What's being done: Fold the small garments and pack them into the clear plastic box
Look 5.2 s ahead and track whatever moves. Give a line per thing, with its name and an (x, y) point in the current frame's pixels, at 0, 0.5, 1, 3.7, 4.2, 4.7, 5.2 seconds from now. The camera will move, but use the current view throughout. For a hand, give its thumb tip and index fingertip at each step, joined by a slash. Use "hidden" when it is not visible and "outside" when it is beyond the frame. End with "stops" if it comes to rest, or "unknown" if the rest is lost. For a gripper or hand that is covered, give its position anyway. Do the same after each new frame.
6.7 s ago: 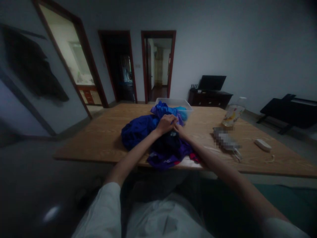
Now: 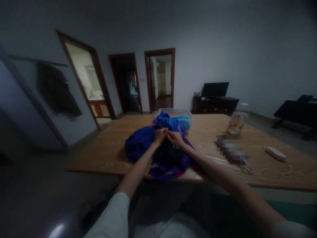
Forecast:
left hand: (166, 129)/(166, 133) (167, 131)/(167, 134) (170, 133)/(169, 136) (175, 135)/(174, 127) unknown
right hand: (166, 135)/(165, 135) (168, 136)/(168, 138) (170, 132)/(172, 140) (171, 138)/(172, 142) (172, 136)/(169, 137) (169, 140)/(168, 139) (176, 130)/(173, 133)

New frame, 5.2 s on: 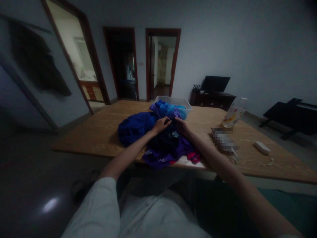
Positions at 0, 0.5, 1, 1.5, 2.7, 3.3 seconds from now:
right hand: (174, 118)/(171, 121) (169, 123)/(169, 124) (173, 119)/(171, 121) (170, 123)/(171, 126) stops

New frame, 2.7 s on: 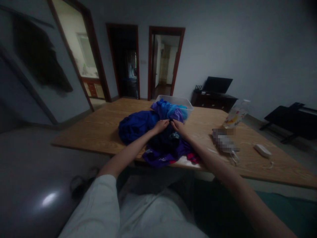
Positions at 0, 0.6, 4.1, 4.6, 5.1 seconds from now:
left hand: (169, 122)/(169, 125) (168, 122)/(169, 125) (170, 113)/(171, 115) (171, 119)/(171, 120) (173, 121)/(172, 124)

